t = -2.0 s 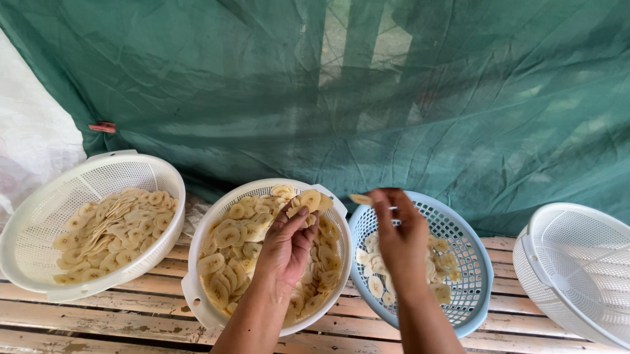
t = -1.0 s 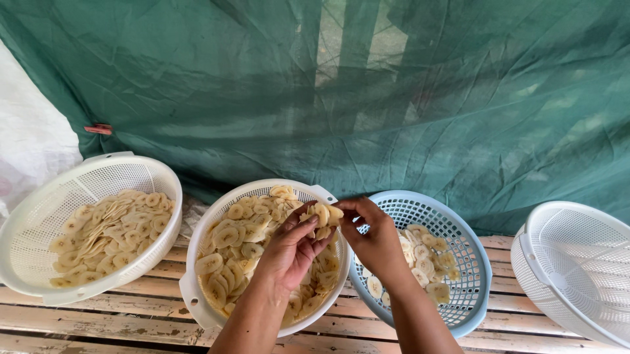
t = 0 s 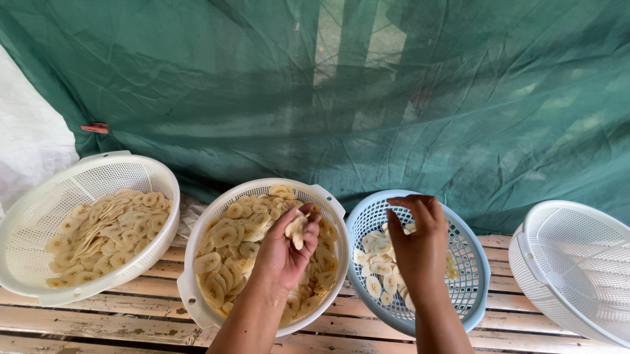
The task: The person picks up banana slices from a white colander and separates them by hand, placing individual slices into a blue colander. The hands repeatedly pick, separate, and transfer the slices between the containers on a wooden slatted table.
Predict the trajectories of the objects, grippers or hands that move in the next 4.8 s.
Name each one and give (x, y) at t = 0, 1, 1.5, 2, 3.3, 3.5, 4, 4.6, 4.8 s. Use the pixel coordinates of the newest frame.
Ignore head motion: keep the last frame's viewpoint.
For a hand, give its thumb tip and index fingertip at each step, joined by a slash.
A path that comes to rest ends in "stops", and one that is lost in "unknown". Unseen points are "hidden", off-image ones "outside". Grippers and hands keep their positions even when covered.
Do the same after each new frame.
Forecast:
bunch of banana slices: (297, 229) (322, 233) (311, 222) (316, 223) (312, 219) (311, 219) (310, 216) (301, 218) (301, 218)
left hand: (292, 204)/(312, 208) (311, 217)/(328, 208) (323, 233)/(324, 201) (314, 218)/(326, 199) (321, 221)/(326, 200) (319, 219)/(326, 201) (314, 226)/(317, 198) (319, 227)/(317, 204) (320, 229)/(317, 203)
right hand: (392, 215)/(393, 202) (356, 224)/(352, 204) (348, 241)/(345, 221) (386, 216)/(389, 205) (334, 250)/(332, 228) (344, 236)/(340, 222) (392, 211)/(384, 190) (334, 231)/(328, 213) (336, 233)/(328, 213)

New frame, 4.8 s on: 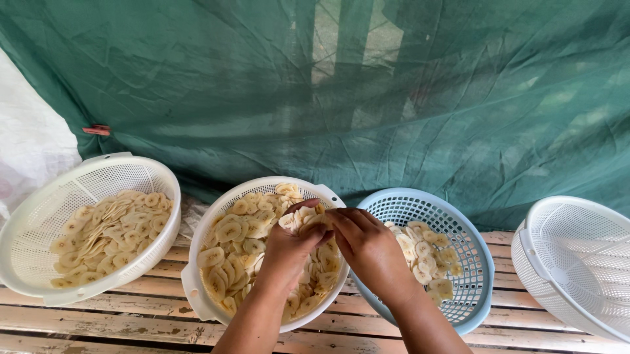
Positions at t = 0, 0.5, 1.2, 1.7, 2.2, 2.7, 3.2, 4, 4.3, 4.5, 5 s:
bunch of banana slices: (302, 218) (304, 216) (306, 213) (311, 204) (318, 210) (319, 214) (318, 212) (309, 208) (317, 213) (319, 217) (322, 218)
banana slice: hidden (329, 214) (390, 200) hidden hidden hidden hidden hidden hidden hidden hidden
banana slice: hidden hidden (334, 213) (375, 203) hidden hidden hidden hidden hidden hidden hidden
left hand: (322, 229)/(319, 204) (314, 220)/(315, 204) (319, 219)/(317, 202) (322, 201)/(329, 194) (318, 209)/(328, 196) (322, 215)/(334, 204) (323, 210)/(333, 201) (327, 213)/(332, 201) (332, 226)/(339, 204) (333, 232)/(341, 219) (332, 219)/(348, 221)
right hand: (337, 233)/(329, 213) (352, 228)/(349, 212) (399, 200)/(399, 191) (386, 202)/(379, 192) (334, 235)/(336, 214) (332, 235)/(337, 212) (364, 220)/(364, 210) (379, 215)/(378, 201) (394, 211)/(394, 198) (346, 224)/(349, 211) (384, 217)/(388, 204)

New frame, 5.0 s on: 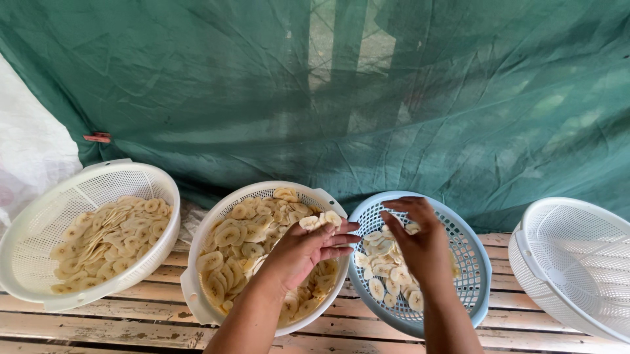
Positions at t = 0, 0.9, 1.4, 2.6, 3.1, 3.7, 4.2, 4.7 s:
bunch of banana slices: (321, 220) (322, 227) (322, 230) (326, 229) (315, 222) (312, 221) (318, 227) (328, 236)
left hand: (330, 221)/(347, 223) (341, 234)/(349, 229) (327, 248)/(350, 217) (326, 245)/(347, 214) (335, 227)/(335, 224) (335, 227)/(334, 224) (340, 241)/(347, 225) (343, 252)/(338, 203)
right hand: (382, 217)/(385, 205) (349, 224)/(348, 205) (375, 215)/(375, 205) (351, 230)/(354, 223) (357, 225)/(359, 221) (373, 214)/(375, 198) (393, 203)/(393, 201) (338, 240)/(341, 227)

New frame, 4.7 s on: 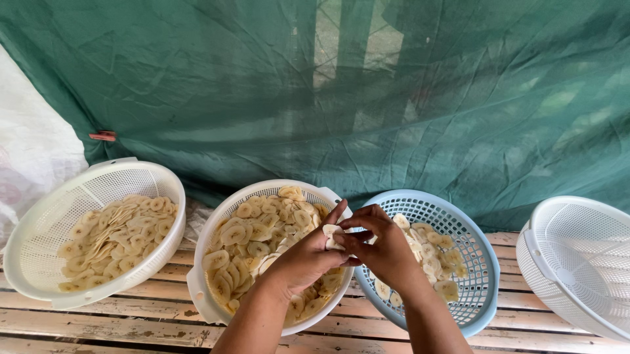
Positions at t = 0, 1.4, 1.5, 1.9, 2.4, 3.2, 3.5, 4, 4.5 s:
bunch of banana slices: hidden hidden hidden hidden (264, 213) (343, 236) (336, 222) (332, 217) (332, 219)
left hand: (348, 252)/(342, 203) (325, 232)/(320, 225) (300, 262)/(310, 229) (274, 264)/(301, 235) (269, 219)/(273, 206) (333, 220)/(351, 217) (328, 226)/(342, 195) (338, 226)/(339, 194) (334, 220)/(337, 200)
right hand: (343, 240)/(345, 227) (387, 209)/(381, 202) (402, 205)/(396, 202) (410, 205)/(405, 203) (391, 213)/(387, 207) (375, 208)/(370, 202) (385, 209)/(388, 203) (346, 220)/(344, 208) (383, 207)/(384, 195)

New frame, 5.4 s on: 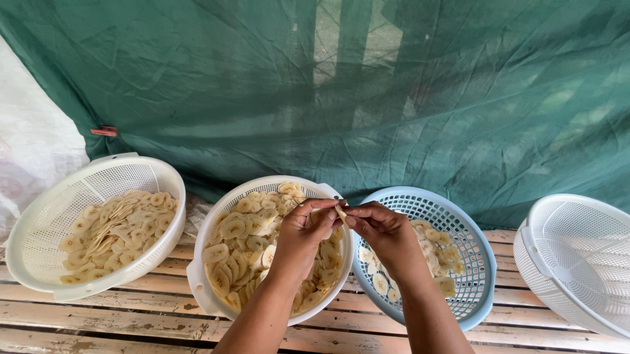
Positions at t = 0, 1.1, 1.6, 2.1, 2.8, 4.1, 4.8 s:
bunch of banana slices: (331, 213) (331, 217) (322, 220) (339, 235) (338, 224) (340, 229) hidden
left hand: (335, 213)/(339, 204) (340, 220)/(339, 201) (312, 202)/(332, 196) (332, 225)/(346, 200) (331, 214)/(345, 195) (308, 197)/(338, 194) (252, 230)/(244, 203)
right hand: (352, 221)/(344, 214) (417, 196)/(415, 189) (383, 214)/(377, 205) (346, 237)/(344, 219) (386, 224)/(388, 218) (347, 235)/(347, 216) (414, 222)/(415, 218)

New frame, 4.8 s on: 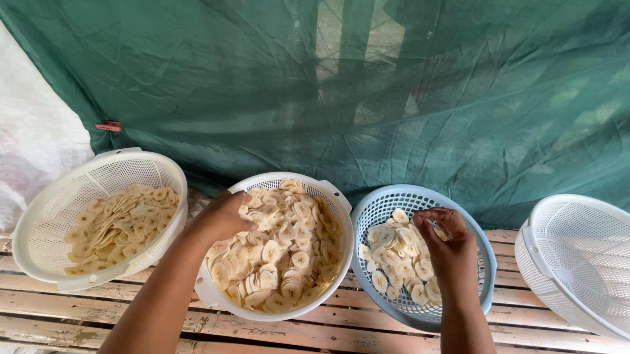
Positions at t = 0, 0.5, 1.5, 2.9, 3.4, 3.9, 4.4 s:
bunch of banana slices: (251, 208) (252, 207) (340, 211) (343, 211) (341, 211) (344, 215) (352, 226)
banana slice: hidden hidden hidden hidden hidden (358, 209) (373, 205)
left hand: (254, 228)/(246, 200) (260, 217)/(254, 208) (340, 202)/(348, 199) (347, 207)/(348, 203) (344, 210)/(348, 205) (351, 212)/(353, 204) (362, 229)/(364, 212)
right hand: (416, 222)/(417, 218) (414, 220)/(415, 217) (356, 209)/(356, 198) (399, 199)/(404, 195) (365, 214)/(365, 205) (400, 208)/(405, 200) (384, 207)/(380, 196)

